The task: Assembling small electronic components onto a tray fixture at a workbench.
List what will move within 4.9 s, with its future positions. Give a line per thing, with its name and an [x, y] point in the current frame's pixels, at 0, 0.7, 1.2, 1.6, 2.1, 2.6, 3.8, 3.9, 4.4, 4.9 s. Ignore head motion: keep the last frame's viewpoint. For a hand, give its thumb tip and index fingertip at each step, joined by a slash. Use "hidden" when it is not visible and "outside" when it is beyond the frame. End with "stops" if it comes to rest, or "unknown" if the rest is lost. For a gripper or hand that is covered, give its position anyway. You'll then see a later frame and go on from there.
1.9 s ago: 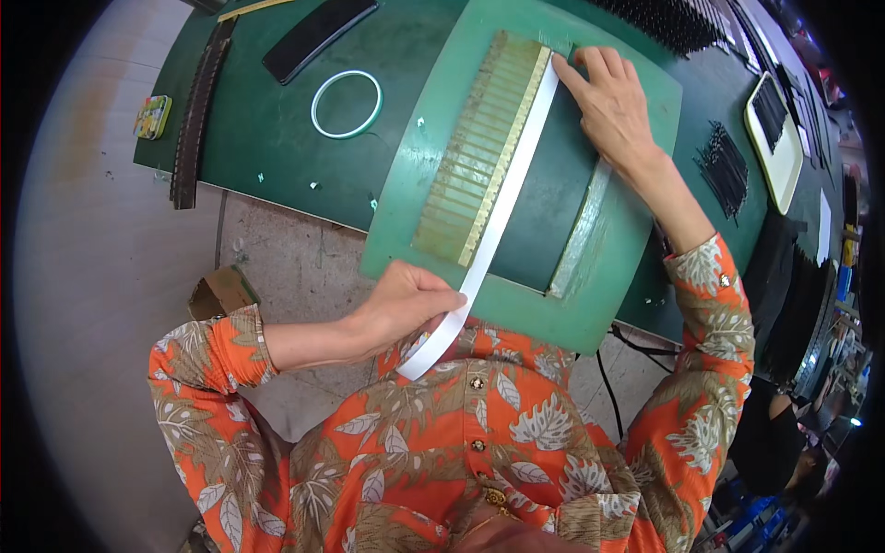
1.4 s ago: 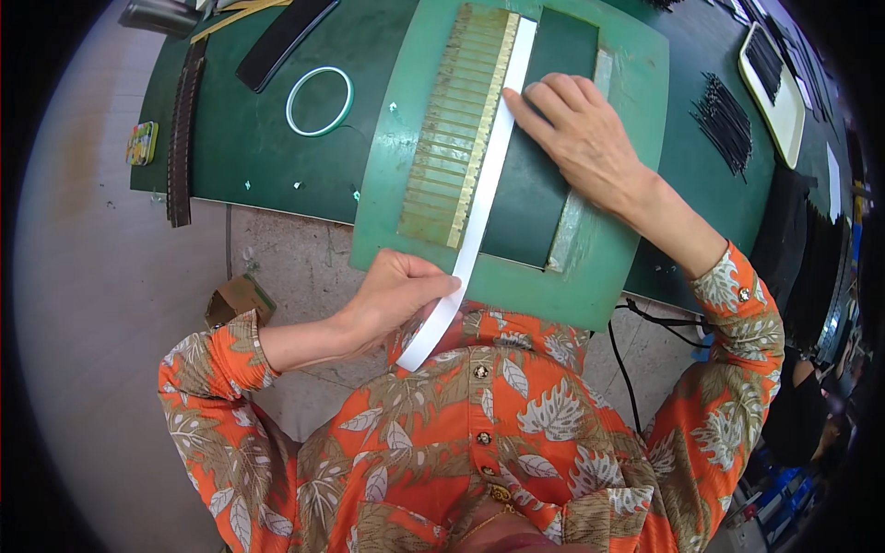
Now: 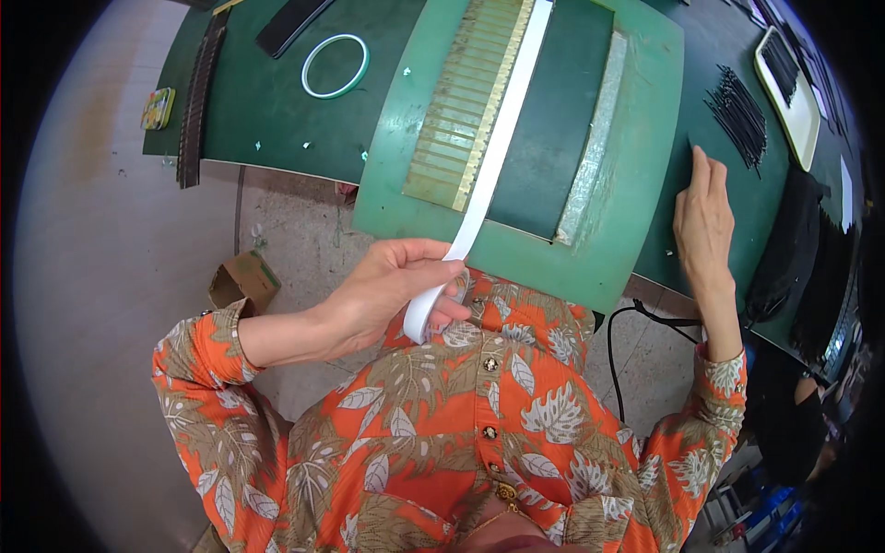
white double-sided tape roll: [433, 307] [438, 304] [438, 304] [438, 305] [443, 307] [411, 326] outside outside stops
black thread snips: [690, 147] [501, 214] [504, 213] [492, 213] [525, 215] [586, 233] [657, 202] [653, 162] [630, 92] [616, 36]
left hand: [459, 259]/[465, 262] [463, 243]/[463, 241] [461, 242]/[460, 234] [459, 250]/[452, 233] [454, 268]/[441, 254] [432, 305]/[445, 293] outside [400, 2]/outside [518, 53]/[542, 22] [512, 74]/[539, 44]
right hand: [693, 191]/[696, 147] [535, 236]/[514, 194] [538, 242]/[515, 202] [519, 235]/[492, 195] [525, 235]/[493, 199] [553, 233]/[543, 175] [636, 185]/[624, 170] [631, 152]/[621, 132] [604, 85]/[599, 59] [603, 40]/[611, 22]

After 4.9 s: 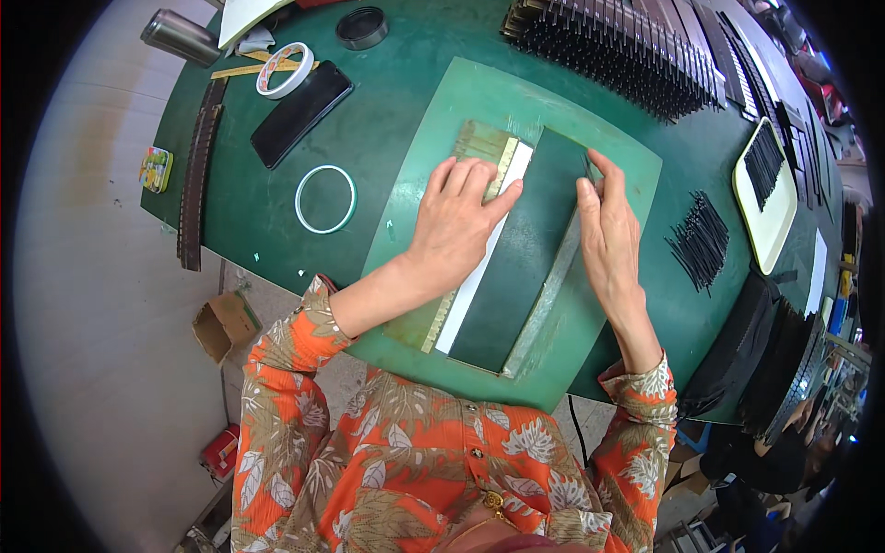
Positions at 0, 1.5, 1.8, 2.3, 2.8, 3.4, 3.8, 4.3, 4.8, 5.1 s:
white tape backing strip: [487, 254] [487, 254] [487, 254] [487, 254] [487, 254] [487, 254] [484, 245] [481, 246] [480, 255] [500, 281]
black thread snips: [593, 176] hidden [544, 160] [543, 158] [542, 158] [543, 158] [571, 148] [573, 148] [576, 149] [605, 134]

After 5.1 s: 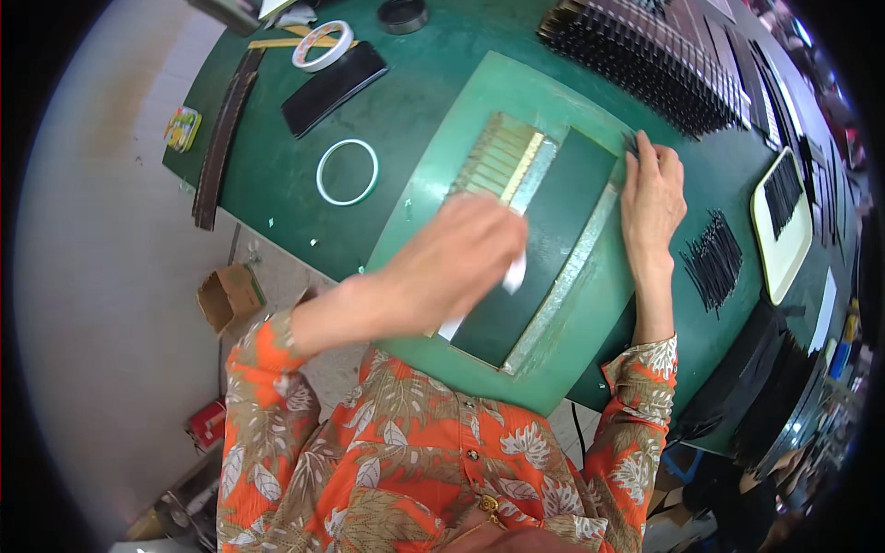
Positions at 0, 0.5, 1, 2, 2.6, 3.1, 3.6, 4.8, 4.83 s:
white tape backing strip: [513, 274] [318, 427] [232, 336] hidden hidden hidden hidden hidden hidden
black thread snips: [632, 144] [663, 161] [686, 176] [642, 179] stops
dark brown flat strip: [223, 141] [223, 141] [223, 141] [237, 122] [320, 148] [563, 272] [527, 263] [530, 256] [530, 256]
left hand: [497, 264]/[513, 253] [261, 403]/[270, 395] [209, 326]/[205, 324] [247, 178]/[235, 163] [260, 225]/[280, 209] [430, 285]/[432, 248] [384, 269]/[385, 240] [465, 363]/[480, 328] [466, 364]/[481, 329]
right hand: [632, 157]/[642, 136] [665, 154]/[669, 124] [689, 145]/[699, 119] [630, 250]/[632, 216] [531, 297]/[534, 254] [569, 267]/[626, 231] [566, 278]/[598, 236] [701, 284]/[708, 270] [700, 284]/[707, 270]

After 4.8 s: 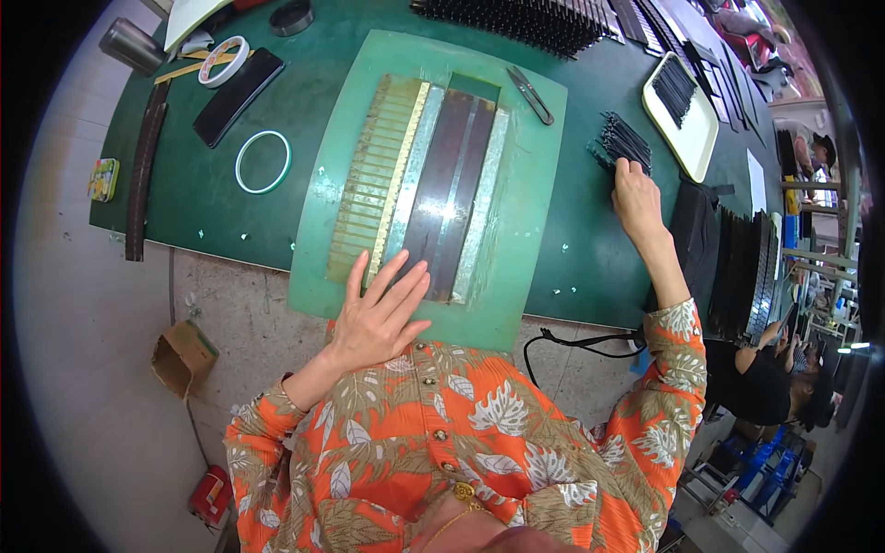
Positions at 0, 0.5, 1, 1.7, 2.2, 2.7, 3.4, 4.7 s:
bundle of thin black sticks: [619, 152] [617, 170] [521, 185] [568, 201] [491, 173] [483, 211] [511, 208] [504, 94]
thin black stick: hidden hidden hidden hidden hidden hidden [474, 225] [462, 109]
left hand: [422, 321]/[425, 280] [468, 276]/[476, 231] [508, 235]/[504, 236] [461, 251]/[464, 205] [433, 218]/[437, 202] [468, 229]/[463, 224] [451, 222]/[449, 225] [422, 111]/[426, 105]
right hand: [622, 186]/[623, 172] [610, 190]/[616, 181] [506, 208]/[499, 190] [549, 182]/[549, 194] [485, 191]/[487, 213] [478, 241]/[479, 252] [498, 232]/[497, 241] [495, 114]/[501, 124]

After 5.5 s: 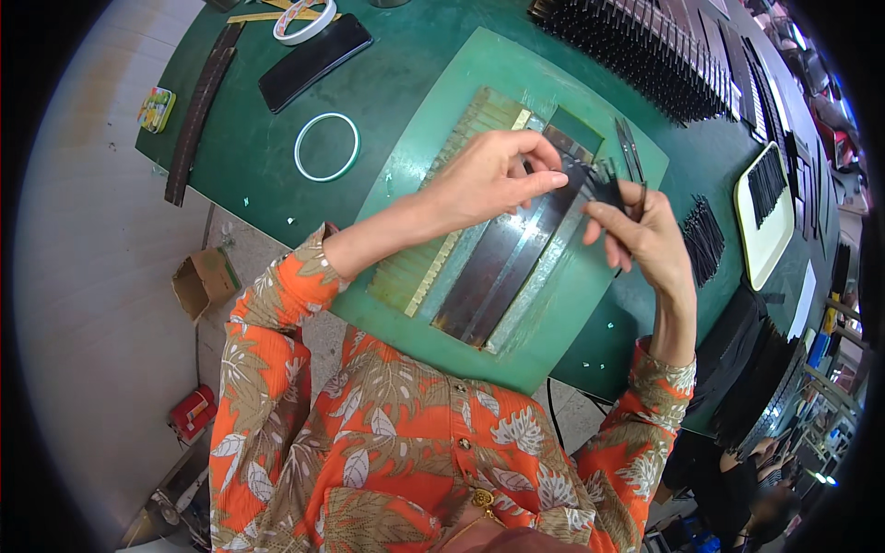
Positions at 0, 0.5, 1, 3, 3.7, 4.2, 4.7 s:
bundle of thin black sticks: [607, 191] [590, 163] [590, 157] hidden [596, 203] [585, 175] [585, 174]
thin black stick: [577, 189] [546, 163] [546, 153] stops
thin black stick: hidden hidden hidden hidden [547, 204] [539, 174] [545, 175]
left hand: [549, 176]/[547, 168] [516, 149]/[507, 148] [506, 151]/[513, 145] [499, 163]/[515, 149] [523, 184]/[516, 194] [499, 164]/[500, 156] [497, 180]/[512, 167]
right hand: [591, 204]/[592, 216] [569, 172]/[575, 186] [573, 165]/[580, 181] unknown

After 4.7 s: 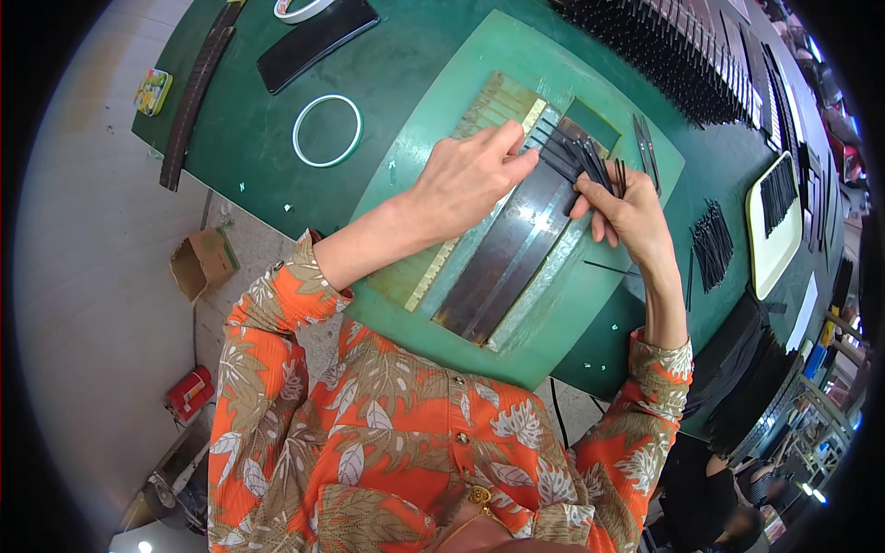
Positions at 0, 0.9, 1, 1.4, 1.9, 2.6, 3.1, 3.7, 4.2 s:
bundle of thin black sticks: [597, 169] [578, 160] [578, 159] [623, 185] [589, 226] [616, 218] [632, 214] [580, 210] [582, 197]
thin black stick: hidden [536, 165] [536, 166] [554, 176] stops
thin black stick: hidden hidden hidden hidden [541, 225] [542, 182] [551, 187] [542, 186] [542, 186]
left hand: [506, 170]/[521, 157] [496, 167]/[506, 158] [499, 171]/[512, 160] [500, 182]/[513, 162] [518, 210]/[512, 210] [493, 176]/[504, 166] [506, 192]/[512, 178] [497, 193]/[493, 193] [491, 195]/[505, 179]
right hand: [580, 178]/[581, 193] [555, 170]/[561, 183] [555, 170]/[560, 185] [600, 193]/[607, 209] [568, 238]/[565, 246] unknown

